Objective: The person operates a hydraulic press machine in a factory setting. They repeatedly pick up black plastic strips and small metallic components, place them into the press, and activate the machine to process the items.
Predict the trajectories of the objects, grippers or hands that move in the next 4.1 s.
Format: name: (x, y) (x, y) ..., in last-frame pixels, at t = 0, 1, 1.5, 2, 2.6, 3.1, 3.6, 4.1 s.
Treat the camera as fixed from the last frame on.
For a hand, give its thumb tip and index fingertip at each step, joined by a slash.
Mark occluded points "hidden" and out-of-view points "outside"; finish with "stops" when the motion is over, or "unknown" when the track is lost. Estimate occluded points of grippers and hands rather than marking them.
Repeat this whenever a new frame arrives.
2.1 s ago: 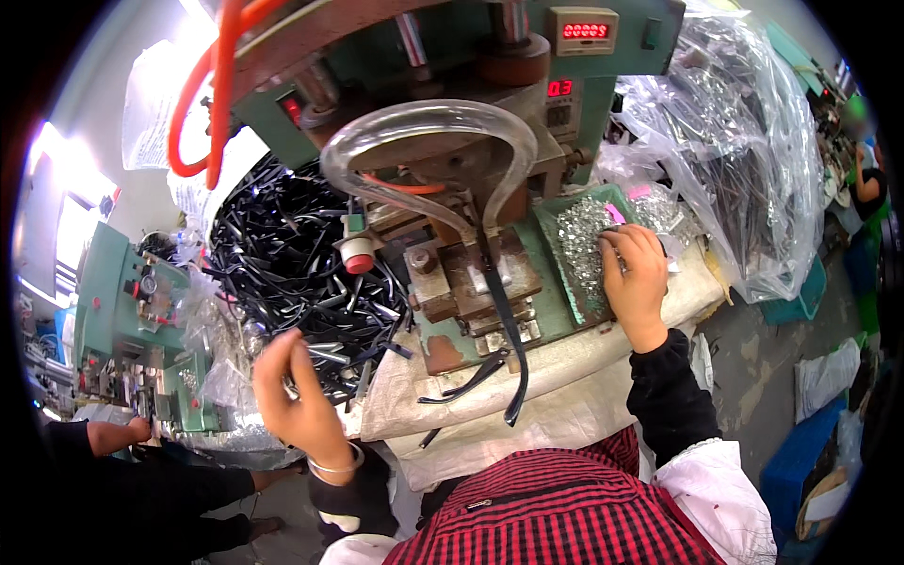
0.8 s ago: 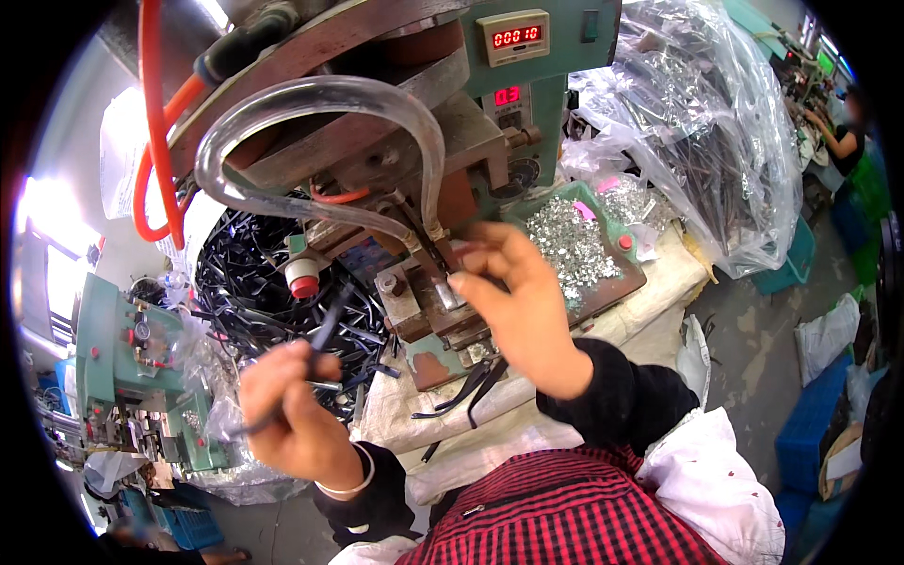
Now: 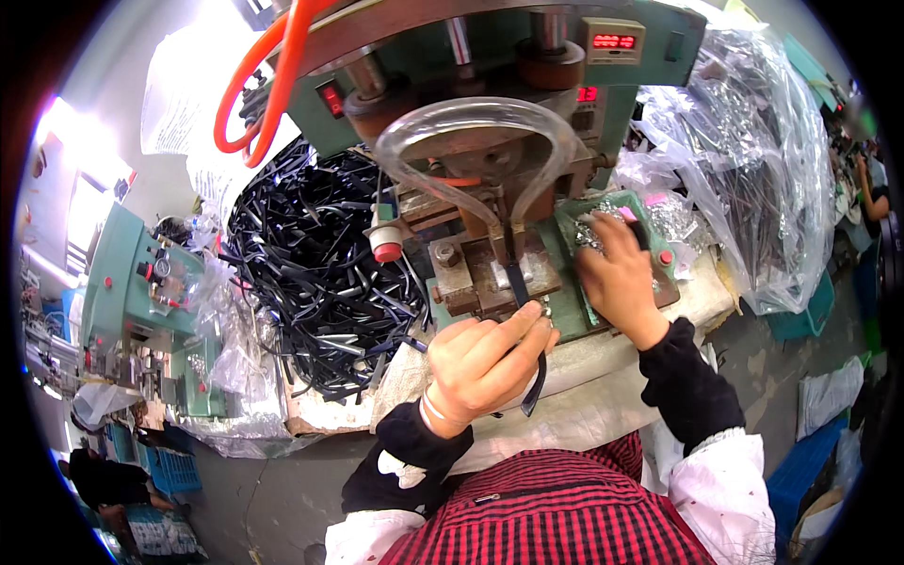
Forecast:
black plastic eyeglass temple: hidden (312, 266) (320, 289) (518, 340) (521, 312) (538, 326) (538, 326) hidden
left hand: (540, 333)/(541, 325) (319, 286)/(306, 258) (329, 281)/(345, 268) (524, 325)/(530, 311) (532, 342)/(541, 330) (358, 314)/(362, 309) (358, 304)/(363, 296) (333, 301)/(340, 286)
right hand: (593, 260)/(593, 250) (621, 282)/(619, 266) (514, 262)/(526, 218) (616, 257)/(623, 246) (592, 261)/(589, 247) (602, 237)/(602, 226) (642, 290)/(639, 276) (507, 260)/(521, 214)

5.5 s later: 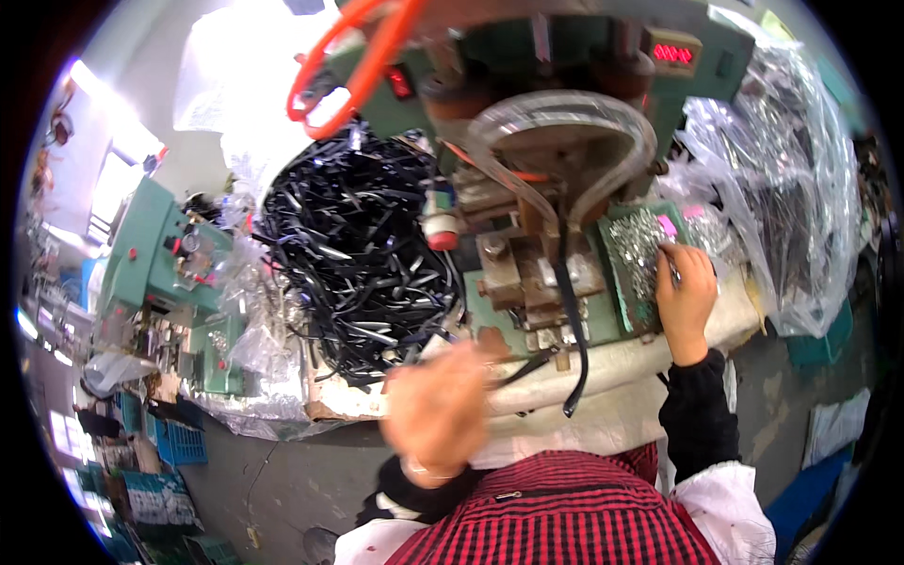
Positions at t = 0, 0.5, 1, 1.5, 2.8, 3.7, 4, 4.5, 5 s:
black plastic eyeglass temple: hidden hidden hidden (353, 303) (398, 222) (578, 327) (570, 323) stops
left hand: (477, 365)/(480, 349) (410, 280)/(418, 265) (411, 274)/(421, 261) (343, 298)/(352, 281) (429, 217)/(426, 208) (577, 334)/(588, 327) (470, 342)/(464, 331) (407, 278)/(400, 276) (401, 280)/(399, 269)
right hand: (664, 253)/(666, 247) (677, 275)/(681, 269) (579, 255)/(584, 232) (561, 262)/(570, 225) (559, 250)/(571, 214) (653, 257)/(663, 251) (649, 258)/(655, 254) (663, 262)/(668, 256) (591, 254)/(596, 235)

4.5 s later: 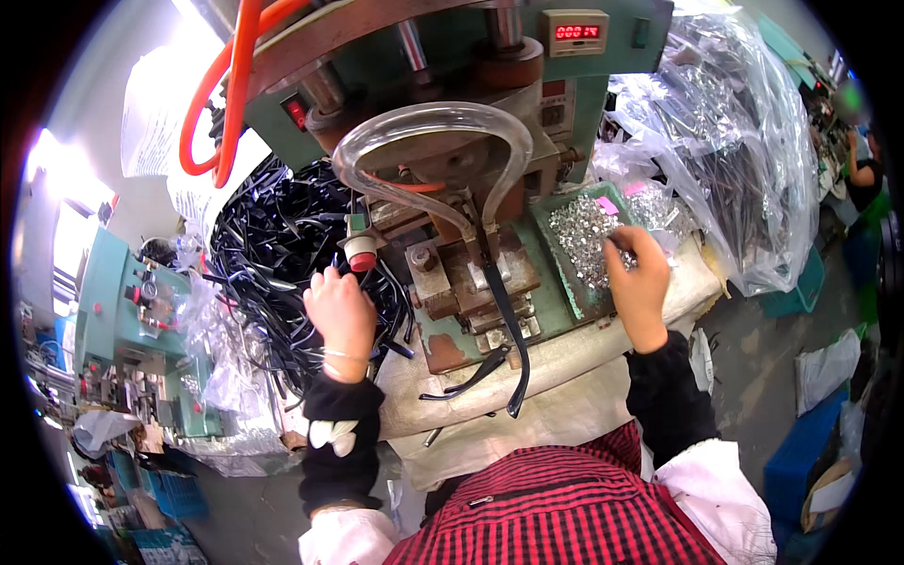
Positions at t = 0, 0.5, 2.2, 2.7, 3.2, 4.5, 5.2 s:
black plastic eyeglass temple: hidden (333, 281) (516, 327) (516, 327) (516, 327) hidden hidden
black plastic eyeglass temple: hidden hidden hidden (347, 280) (304, 310) (512, 332) (512, 332)
left hand: (357, 298)/(350, 298) (348, 302)/(344, 292) (363, 344)/(359, 338) (353, 288)/(357, 271) (325, 299)/(330, 296) (410, 380)/(409, 363) (296, 325)/(291, 303)
right hand: (610, 246)/(614, 240) (527, 250)/(528, 231) (594, 239)/(598, 230) (641, 272)/(639, 261) (504, 256)/(514, 218) (619, 235)/(622, 227) (650, 272)/(651, 263)

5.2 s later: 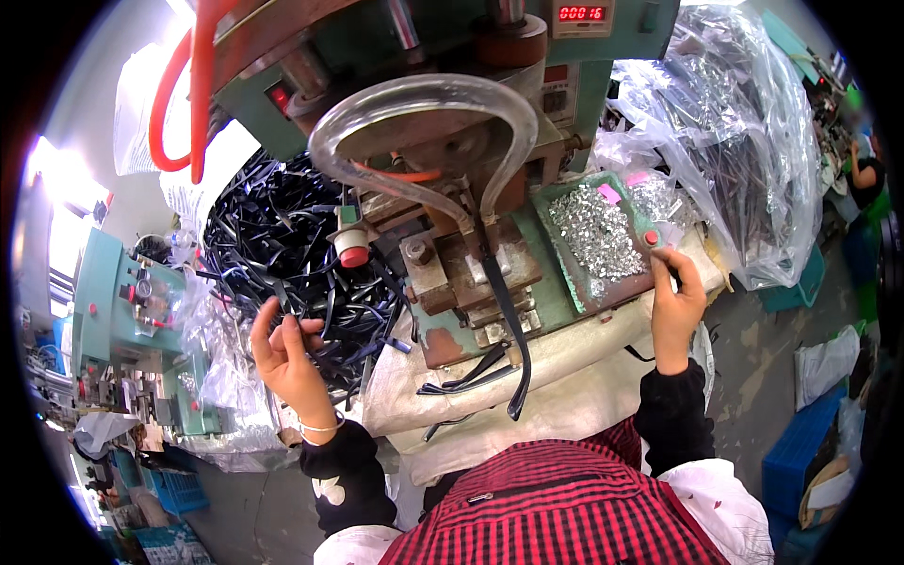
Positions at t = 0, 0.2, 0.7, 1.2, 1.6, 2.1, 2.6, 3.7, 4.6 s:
black plastic eyeglass temple: (280, 299) (318, 311) (327, 257) (507, 318) hidden hidden hidden hidden hidden
black plastic eyeglass temple: hidden hidden hidden hidden hidden hidden (332, 281) (512, 322) (510, 324)
left hand: (288, 321)/(282, 299) (304, 300)/(317, 284) (298, 273)/(306, 254) (525, 325)/(524, 319) (541, 327)/(540, 310) (379, 334)/(377, 328) (354, 284)/(352, 273) (522, 335)/(525, 329) (359, 445)/(346, 463)
right hand: (650, 262)/(652, 252) (595, 266)/(593, 249) (489, 249)/(499, 204) (597, 238)/(607, 229) (636, 212)/(637, 198) (599, 195)/(595, 181) (656, 258)/(653, 245) (628, 280)/(641, 258) (604, 221)/(609, 213)

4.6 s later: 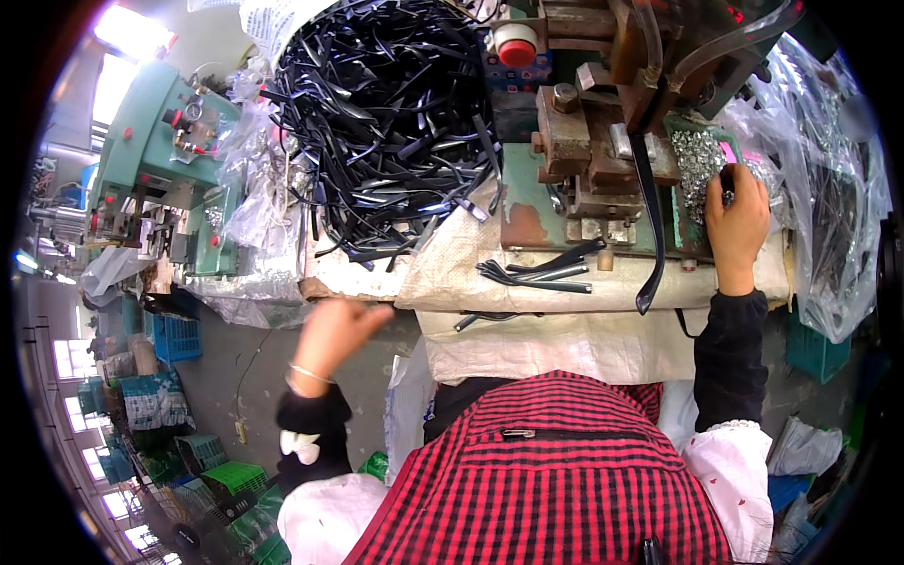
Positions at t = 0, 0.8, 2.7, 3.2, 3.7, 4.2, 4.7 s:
black plastic eyeglass temple: hidden hidden (596, 227) (605, 212) (604, 219) (605, 229) (577, 252)
left hand: (386, 314)/(364, 331) (474, 166)/(494, 153) (633, 221)/(652, 216) (610, 244)/(634, 226) (414, 120)/(416, 104) (607, 231)/(636, 202) (627, 304)/(662, 264)
right hand: (720, 177)/(726, 172) (708, 192)/(712, 178) (706, 191)/(716, 183) (726, 181)/(731, 174) (706, 165)/(711, 156) (709, 186)/(711, 173) (699, 187)/(702, 167)

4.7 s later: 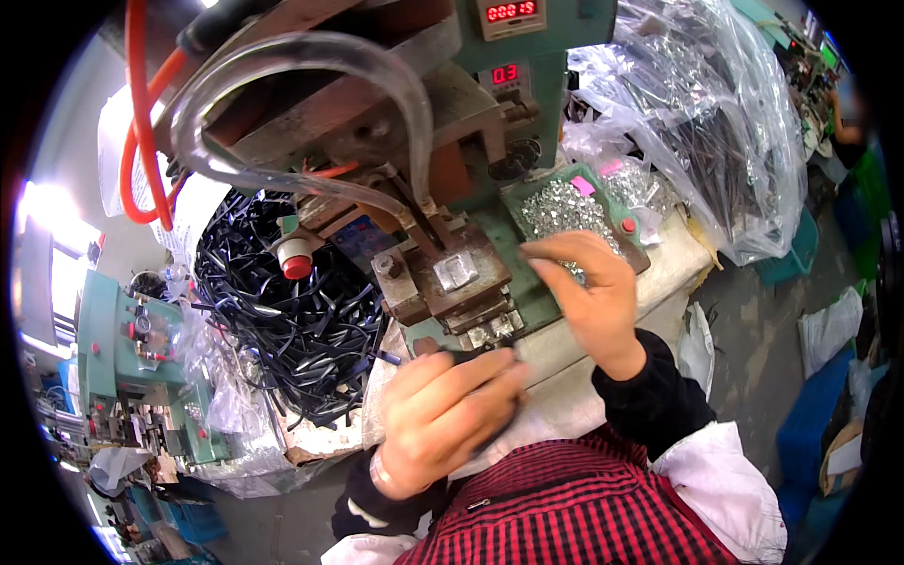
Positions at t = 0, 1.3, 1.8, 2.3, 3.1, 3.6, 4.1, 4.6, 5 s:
left hand: (505, 399)/(506, 364) (369, 420)/(370, 413) (436, 479)/(432, 469) (531, 483)/(528, 474) (531, 466)/(507, 465) (537, 474)/(526, 454) (429, 440)/(427, 429) (355, 390)/(352, 385) (318, 280)/(316, 280)
right hand: (540, 261)/(534, 243) (570, 343)/(562, 315) (598, 446)/(592, 427) (591, 523)/(569, 520) (534, 451)/(538, 442) (565, 274)/(574, 239) (495, 132)/(485, 105) (531, 142)/(533, 102) (575, 242)/(581, 232)

